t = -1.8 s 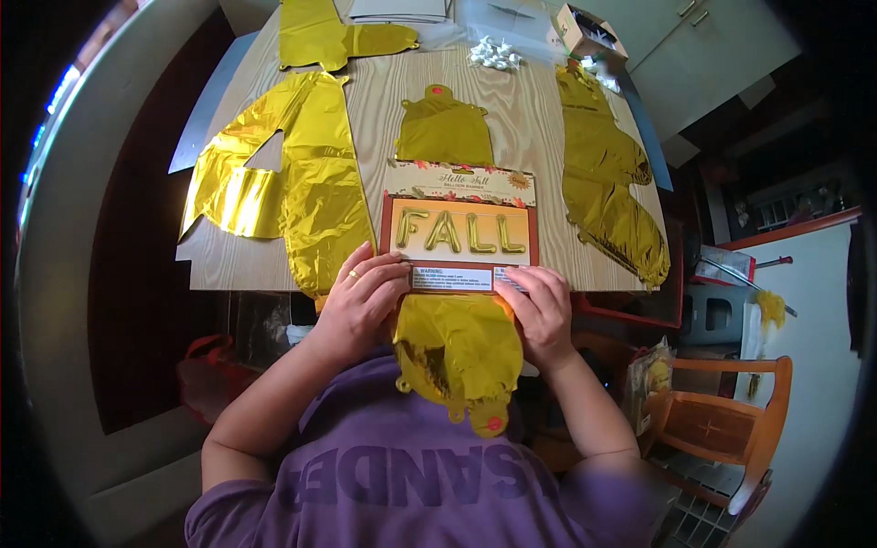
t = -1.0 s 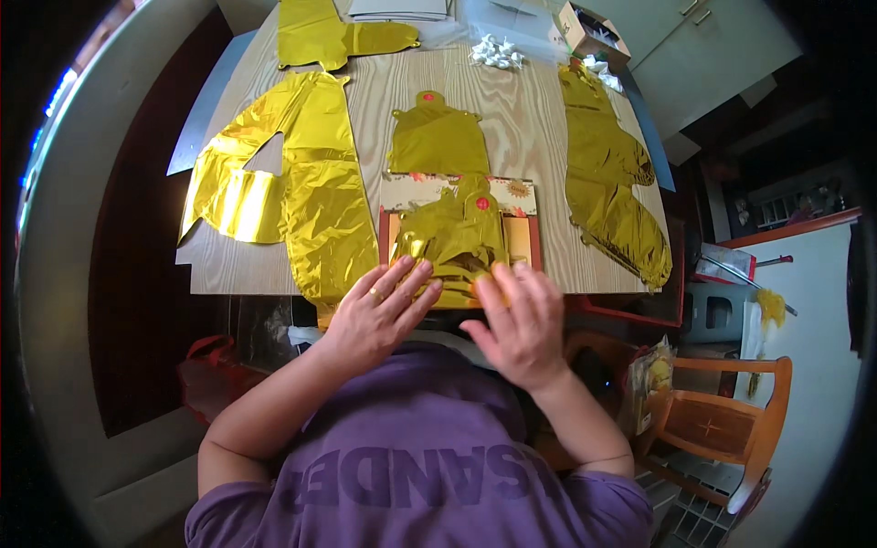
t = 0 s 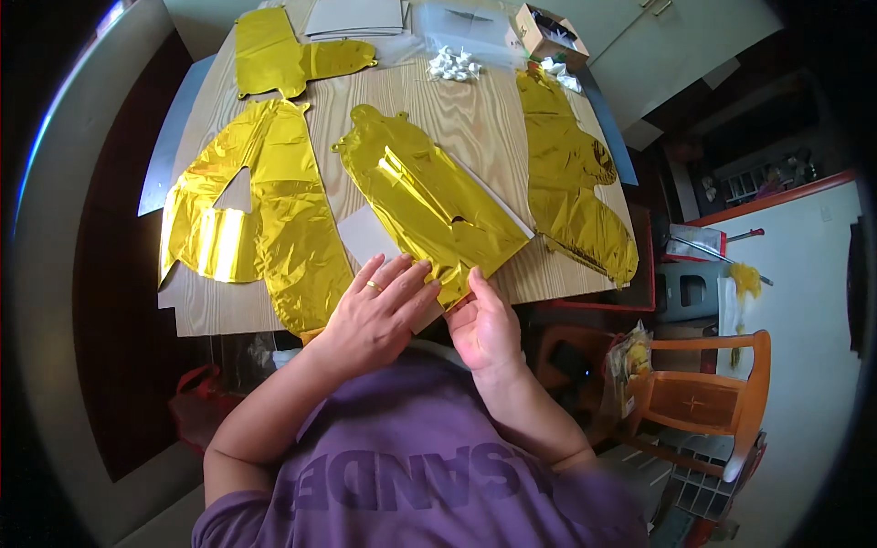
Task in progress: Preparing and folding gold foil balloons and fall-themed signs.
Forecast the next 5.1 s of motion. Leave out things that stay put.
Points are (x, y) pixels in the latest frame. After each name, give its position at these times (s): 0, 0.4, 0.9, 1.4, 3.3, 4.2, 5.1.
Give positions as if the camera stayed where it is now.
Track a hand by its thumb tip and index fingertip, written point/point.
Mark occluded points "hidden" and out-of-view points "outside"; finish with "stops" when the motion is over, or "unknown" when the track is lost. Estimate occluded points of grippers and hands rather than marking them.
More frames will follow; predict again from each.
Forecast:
folded gold foil balloon: (428, 205) (424, 219) (439, 250) (451, 228) (440, 243) (440, 243) (435, 253)
FALL banner packaging card: (433, 230) (425, 245) (435, 277) (443, 249) (439, 253) stops
left hand: (409, 320)/(434, 285) (378, 317)/(408, 297) (355, 336)/(394, 320) (352, 271)/(388, 255) (401, 329)/(414, 290) (403, 330)/(415, 290) (396, 314)/(407, 288)
right hand: (479, 265)/(459, 249) (509, 304)/(501, 316) (524, 307)/(516, 296) (506, 260)/(491, 244) (489, 318)/(501, 274) (455, 332)/(451, 317) (467, 329)/(454, 319)

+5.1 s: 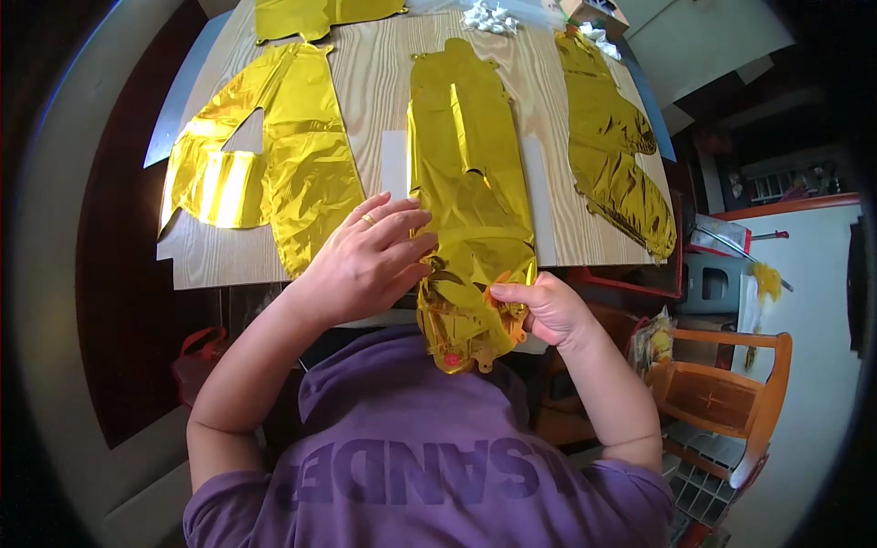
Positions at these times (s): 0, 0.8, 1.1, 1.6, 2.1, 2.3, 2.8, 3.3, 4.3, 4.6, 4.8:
folded gold foil balloon: (466, 203) (459, 199) (464, 200) (461, 176) (462, 175) (462, 174) (466, 180) stops
FALL banner packaging card: (467, 196) (467, 197) (469, 197) (468, 197) (468, 200) (468, 199) (471, 216) stops
left hand: (418, 268)/(433, 239) (447, 280)/(463, 256) (451, 277)/(466, 251) (450, 278)/(465, 250) (443, 280)/(457, 256) (443, 278)/(457, 256) (443, 289)/(458, 272) stops
right hand: (496, 291)/(481, 280) (488, 290)/(476, 274) (488, 291)/(479, 277) (503, 282)/(512, 235) (514, 278)/(524, 222) (544, 271)/(534, 227) (538, 277)/(536, 258) (483, 304)/(480, 270) (544, 275)/(541, 253) (510, 296)/(516, 261) (505, 286)/(494, 257)

